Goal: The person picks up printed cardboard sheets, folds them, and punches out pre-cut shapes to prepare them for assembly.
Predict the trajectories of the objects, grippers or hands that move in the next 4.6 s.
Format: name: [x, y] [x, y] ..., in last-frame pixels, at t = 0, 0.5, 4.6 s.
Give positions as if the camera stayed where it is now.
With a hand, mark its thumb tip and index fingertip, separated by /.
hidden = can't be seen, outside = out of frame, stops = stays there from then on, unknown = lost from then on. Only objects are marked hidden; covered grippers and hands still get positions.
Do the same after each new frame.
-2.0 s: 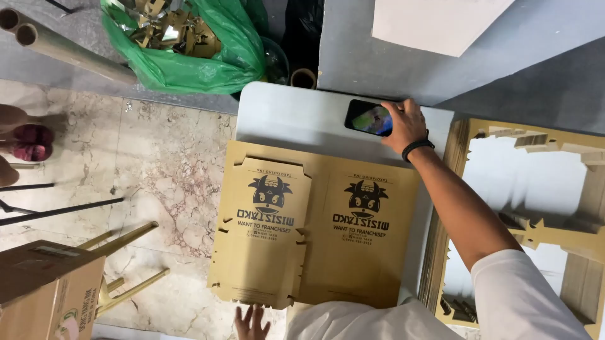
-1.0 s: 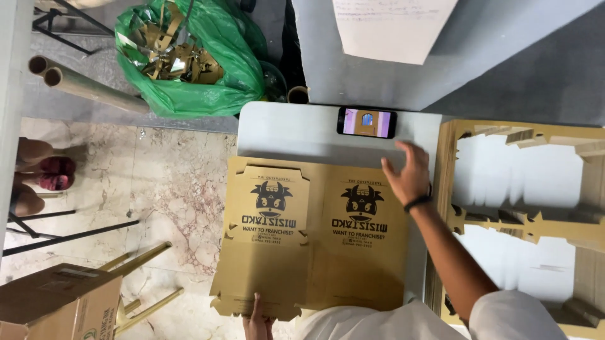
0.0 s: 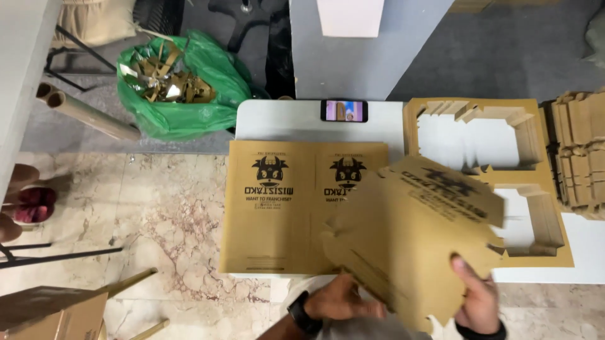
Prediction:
bunch of die-cut cardboard box blanks: [416, 241] [407, 212] hidden
left hand: [382, 314]/[389, 300] [325, 248]/[341, 212] outside
right hand: [457, 261]/[460, 247] [430, 282]/[427, 260] [362, 260]/[361, 284]

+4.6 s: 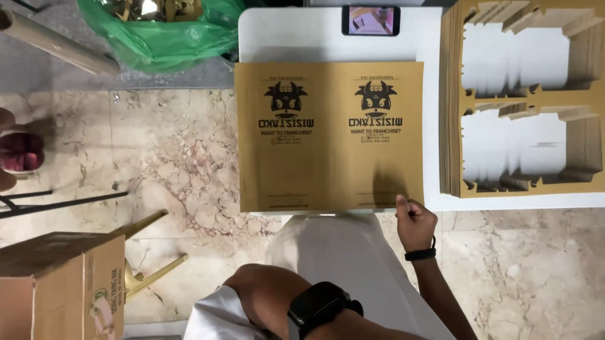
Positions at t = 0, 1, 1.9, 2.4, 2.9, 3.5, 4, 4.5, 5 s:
left hand: outside [246, 197]/[235, 184] [243, 184]/[248, 194] [241, 181]/[247, 195] [242, 183]/[249, 188] [239, 188]/[241, 179] [244, 191]/[248, 180] [248, 182]/[243, 184] [251, 181]/[246, 175]
right hand: [402, 197]/[400, 222] [394, 200]/[423, 188] stops

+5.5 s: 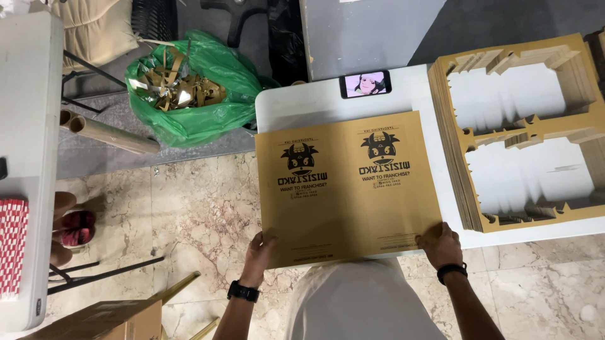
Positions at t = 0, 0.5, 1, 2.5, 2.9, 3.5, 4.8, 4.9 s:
bunch of cardboard sheets with two printed logos: [347, 189] [346, 189] [347, 188] [361, 191] [390, 217] [374, 185] [380, 237] [375, 240]
left hand: [278, 238]/[276, 229] [277, 238]/[274, 229] [274, 237]/[275, 230] [319, 244]/[311, 270] [375, 318]/[353, 319] [280, 256]/[274, 246] [275, 239]/[261, 230] [275, 242]/[262, 235]
right hand: [417, 240]/[444, 223] [417, 239]/[442, 224] [417, 239]/[441, 226] [428, 173]/[442, 160] [427, 154]/[430, 160] [490, 170]/[503, 153] [502, 193]/[470, 193] [479, 187]/[455, 182]

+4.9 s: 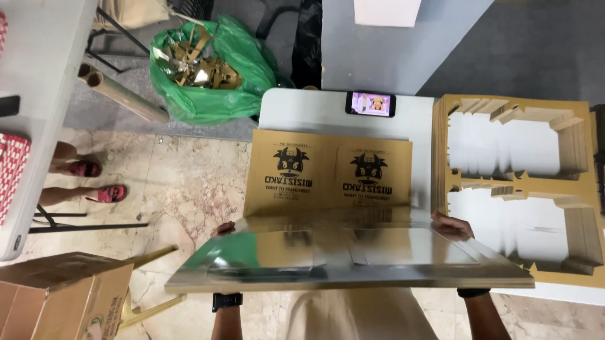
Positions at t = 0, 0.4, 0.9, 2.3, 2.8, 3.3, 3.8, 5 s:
bunch of cardboard sheets with two printed logos: [342, 250] [338, 226] [321, 202] [324, 196] [315, 193] [314, 189] [312, 184] [321, 198]
left hand: [246, 229]/[236, 219] [231, 230]/[226, 225] [248, 198]/[238, 196] [338, 264]/[337, 270] [332, 263]/[335, 268] [334, 261]/[342, 276] [334, 268]/[340, 284] [342, 268]/[346, 283]
right hand: [455, 224]/[435, 213] [440, 234]/[447, 218] [393, 197]/[397, 195] [383, 223]/[395, 231] [339, 271]/[353, 268] [331, 265]/[345, 262] [332, 258]/[342, 256] [384, 252]/[389, 269]

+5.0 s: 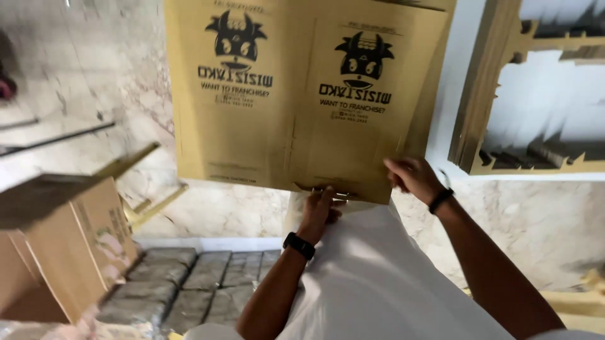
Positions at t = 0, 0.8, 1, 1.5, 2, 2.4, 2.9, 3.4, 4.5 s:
bunch of cardboard sheets with two printed logos: [301, 99] [307, 94] [314, 92] [319, 92] [309, 89] [304, 91] [297, 88] [293, 86] [296, 106]
left hand: [333, 188]/[338, 200] [370, 202]/[398, 144] [372, 202]/[397, 142] [362, 190]/[396, 141] [364, 195]/[395, 142] [361, 193]/[398, 143] [357, 182]/[390, 141] [354, 177]/[389, 139] [352, 128]/[358, 107]
right hand: [383, 164]/[389, 182] [386, 193]/[357, 197] [387, 190]/[360, 205] [393, 191]/[373, 211] [385, 186]/[363, 202] [382, 184]/[376, 204] [377, 187]/[363, 198] [360, 199]/[361, 199] [397, 82]/[418, 84]

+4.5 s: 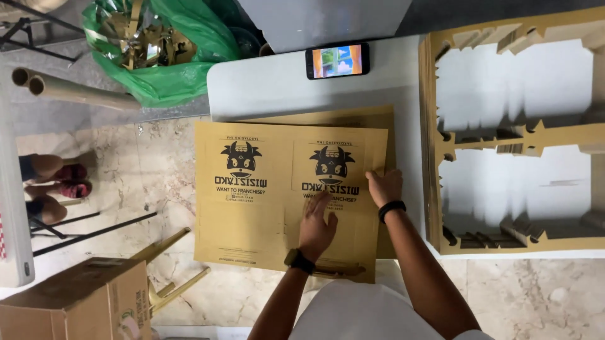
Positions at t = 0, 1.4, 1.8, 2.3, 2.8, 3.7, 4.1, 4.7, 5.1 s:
left hand: [331, 214]/[334, 197] [363, 172]/[321, 140] [363, 175]/[322, 140] [364, 175]/[323, 143] [362, 176]/[323, 143] [361, 210]/[345, 159] [368, 218]/[352, 165] stops
right hand: [364, 176]/[385, 175] [374, 166]/[383, 166] [378, 167]/[385, 166] [379, 168]/[386, 169] [366, 143]/[385, 147] [370, 166]/[367, 161] [373, 169]/[368, 176] [379, 162]/[375, 183] [376, 173]/[388, 190]

